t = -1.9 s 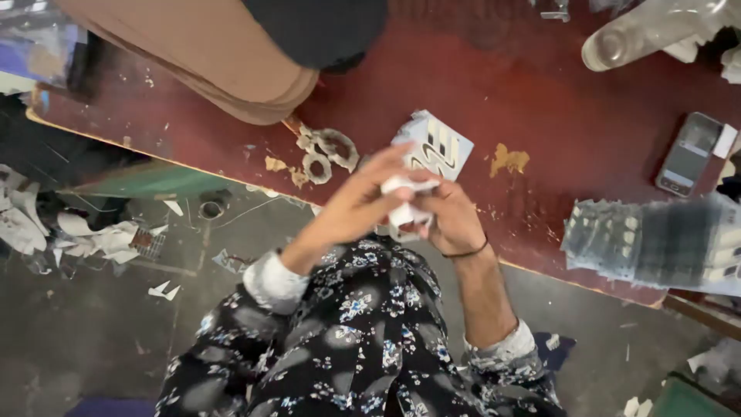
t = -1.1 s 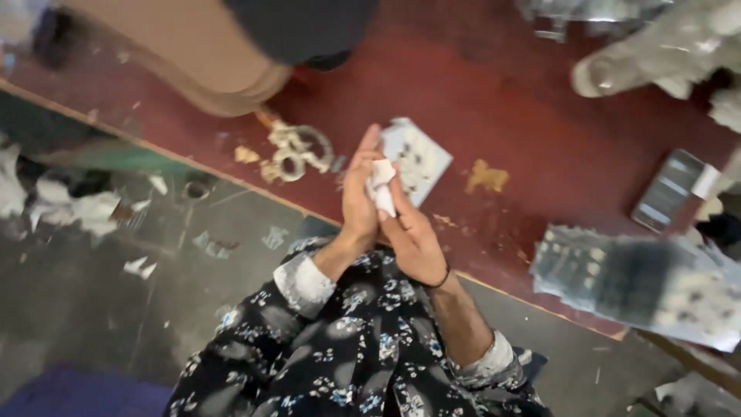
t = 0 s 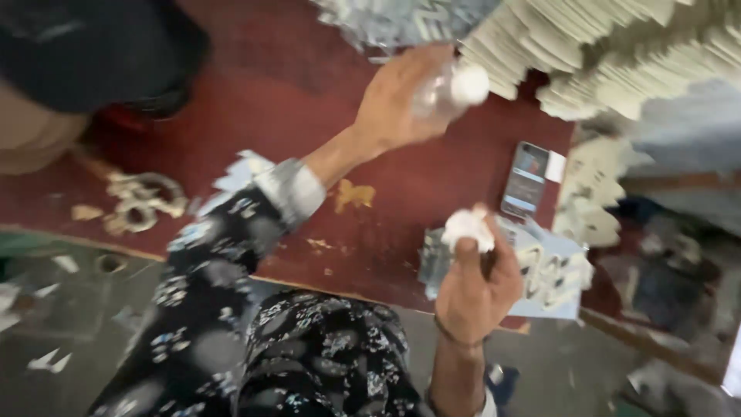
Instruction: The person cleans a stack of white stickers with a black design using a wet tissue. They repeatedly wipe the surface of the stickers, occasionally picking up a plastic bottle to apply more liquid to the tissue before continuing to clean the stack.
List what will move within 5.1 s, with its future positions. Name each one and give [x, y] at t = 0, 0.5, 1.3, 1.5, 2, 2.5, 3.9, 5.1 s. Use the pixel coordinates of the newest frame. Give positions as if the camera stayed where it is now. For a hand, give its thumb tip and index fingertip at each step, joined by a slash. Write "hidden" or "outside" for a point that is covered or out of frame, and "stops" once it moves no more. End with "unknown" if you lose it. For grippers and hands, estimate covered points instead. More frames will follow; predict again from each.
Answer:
crumpled white tissue: [467, 229] [294, 159] [178, 179] [174, 175] [183, 176] [189, 175] hidden hidden
clear plastic bottle with white cap: [442, 93] outside outside outside outside outside [283, 218] [190, 221]
left hand: [450, 111]/[447, 59] [177, 149]/[184, 104] [26, 167]/[6, 132] [31, 157]/[3, 139] [87, 139]/[81, 132] [95, 113]/[86, 112] [355, 149]/[327, 108] [218, 221]/[203, 211]
right hand: [468, 243]/[481, 218] [306, 172]/[310, 140] [210, 189]/[183, 154] [202, 183]/[182, 151] [213, 187]/[196, 154] [205, 185]/[189, 156] [360, 131]/[344, 100] [269, 217]/[244, 205]

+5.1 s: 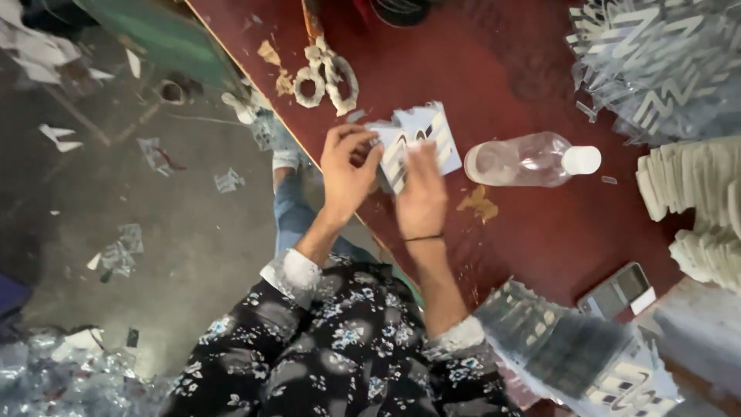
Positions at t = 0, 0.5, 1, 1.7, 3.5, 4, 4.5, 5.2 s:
crumpled white tissue: hidden hidden hidden [464, 254] [466, 234] [459, 236] [456, 237] hidden
small stack of white stickers with black design: [417, 145] [417, 145] [417, 145] [417, 145] [417, 145] [417, 145] [439, 206] [438, 226]
sticker sheet with black and white design: [418, 146] [406, 166] [415, 145] [433, 103] stops
sticker sheet with black and white design: hidden hidden hidden [440, 182] [440, 182] [440, 182] [439, 206] [447, 235]
left hand: [380, 148]/[372, 130] [380, 171]/[373, 164] [402, 192]/[399, 181] [415, 126]/[407, 95] [404, 180]/[419, 152] [368, 120]/[356, 100] [426, 212]/[406, 155] [390, 203]/[377, 194]

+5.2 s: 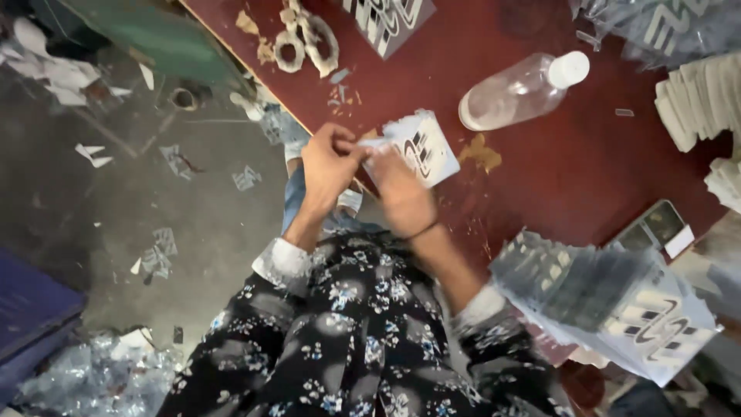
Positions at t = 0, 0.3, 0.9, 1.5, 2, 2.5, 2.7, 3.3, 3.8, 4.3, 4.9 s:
crumpled white tissue: hidden hidden [452, 150] [431, 153] [414, 156] [461, 165] [468, 187] [408, 137] hidden hidden [467, 171]
sticker sheet with black and white design: [416, 154] [416, 154] [416, 154] [416, 154] [416, 154] [400, 87] [380, 26] [380, 26] [380, 26] [380, 26] hidden
sticker sheet with black and white design: hidden hidden hidden hidden hidden [403, 149] [403, 149] [403, 149] [403, 149] [403, 149] [395, 70]
left hand: [365, 141]/[351, 134] [369, 142]/[343, 132] [368, 134]/[357, 118] [376, 149]/[368, 129] [370, 145]/[367, 131] [360, 101]/[353, 96] [361, 51]/[331, 22] [369, 145]/[360, 128] [371, 143]/[361, 137] [362, 141]/[352, 141] [337, 64]/[340, 50]
right hand: [400, 162]/[395, 141] [413, 188]/[407, 173] [453, 168]/[456, 148] [415, 153]/[412, 126] [423, 168]/[417, 150] [487, 169]/[480, 147] [492, 181]/[492, 158] [409, 158]/[411, 138] [399, 165]/[390, 139] [389, 184]/[394, 162] [473, 173]/[475, 160]

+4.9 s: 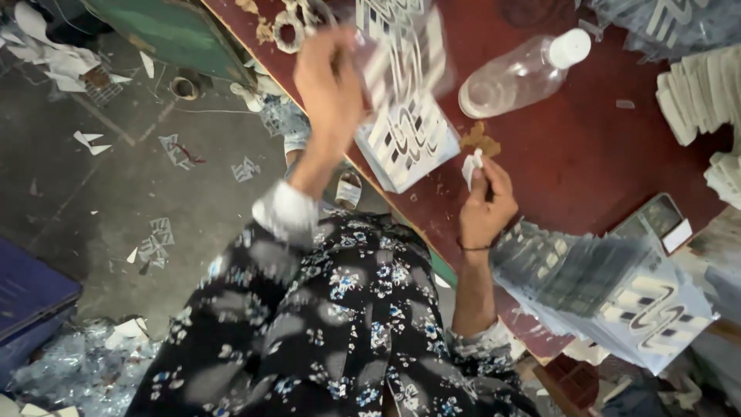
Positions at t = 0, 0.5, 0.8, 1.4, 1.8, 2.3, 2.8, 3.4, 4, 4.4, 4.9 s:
crumpled white tissue: [471, 168] [447, 143] [434, 131] [406, 102] [467, 136] hidden hidden [446, 104] [436, 113] [388, 132] [452, 162]
sticker sheet with black and white design: [403, 64] [391, 18] [391, 18] [391, 18] [391, 18] hidden hidden hidden hidden hidden hidden
sticker sheet with black and white design: [409, 139] [409, 139] [406, 131] [414, 130] [418, 133] [393, 20] [393, 20] [393, 20] hidden hidden hidden
sticker sheet with black and white design: hidden hidden hidden hidden hidden [415, 137] [415, 137] [416, 129] [392, 19] stops
sticker sheet with black and white design: hidden hidden hidden hidden hidden hidden hidden hidden [418, 140] [418, 140] [419, 100]
left hand: [346, 56]/[349, 43] [372, 132]/[368, 126] [375, 131]/[369, 127] [375, 137]/[370, 131] [375, 128]/[373, 125] [379, 147]/[376, 130] [372, 136]/[368, 132] [368, 133]/[377, 121] [372, 138]/[371, 125] [372, 130]/[369, 130] [363, 107]/[366, 95]
right hand: [477, 170]/[480, 157] [412, 169]/[404, 147] [418, 136]/[411, 117] [417, 127]/[413, 113] [468, 153]/[465, 136] [411, 176]/[404, 150] [405, 158]/[403, 140] [454, 128]/[449, 105] [419, 159]/[408, 130] [404, 159]/[402, 134] [467, 175]/[460, 157]

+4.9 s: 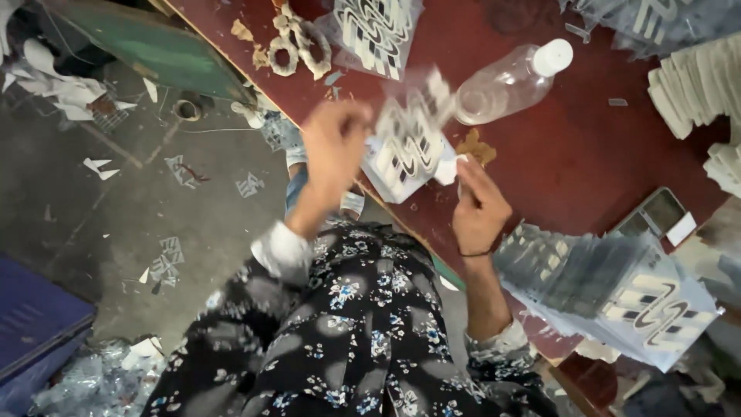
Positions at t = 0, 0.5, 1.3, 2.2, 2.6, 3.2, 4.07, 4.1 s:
crumpled white tissue: [449, 169] [383, 133] [409, 131] [447, 190] [405, 155] [400, 154] stops
sticker sheet with black and white design: [413, 110] [374, 32] [374, 32] hidden hidden hidden hidden hidden
left hand: [359, 119]/[361, 108] [364, 144]/[365, 140] [363, 139]/[363, 137] [343, 79]/[324, 59] [372, 147]/[365, 141] [369, 144]/[364, 142] [377, 154]/[371, 137] [378, 155]/[372, 138]
right hand: [464, 181]/[456, 164] [399, 170]/[390, 149] [408, 154]/[417, 123] [460, 188]/[458, 174] [418, 175]/[411, 155] [402, 171]/[397, 150] [399, 192]/[386, 155] [405, 182]/[395, 154]

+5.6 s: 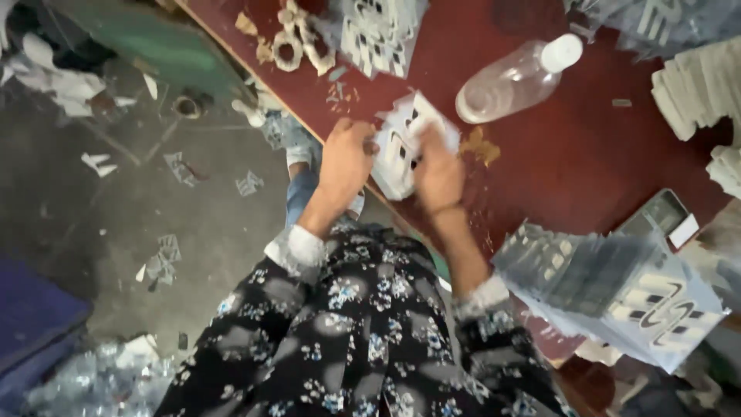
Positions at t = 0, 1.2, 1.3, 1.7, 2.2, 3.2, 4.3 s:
crumpled white tissue: [423, 123] [461, 173] [462, 172] [473, 174] [464, 155] hidden [440, 142]
sticker sheet with black and white design: [410, 141] [398, 70] [415, 78] [406, 70] [382, 19] [382, 19] hidden
sticker sheet with black and white design: hidden [419, 138] [419, 138] [419, 138] [411, 133] [410, 138] [385, 22]
left hand: [370, 141]/[372, 129] [369, 66]/[381, 59] [386, 77]/[394, 72] [356, 69]/[359, 64] [372, 117]/[363, 113] [371, 137]/[364, 128] [380, 145]/[369, 127]
right hand: [415, 162]/[409, 136] [477, 181]/[470, 168] [477, 182]/[471, 169] [481, 182]/[483, 165] [471, 159]/[470, 145] [410, 158]/[406, 128] [436, 163]/[437, 146]

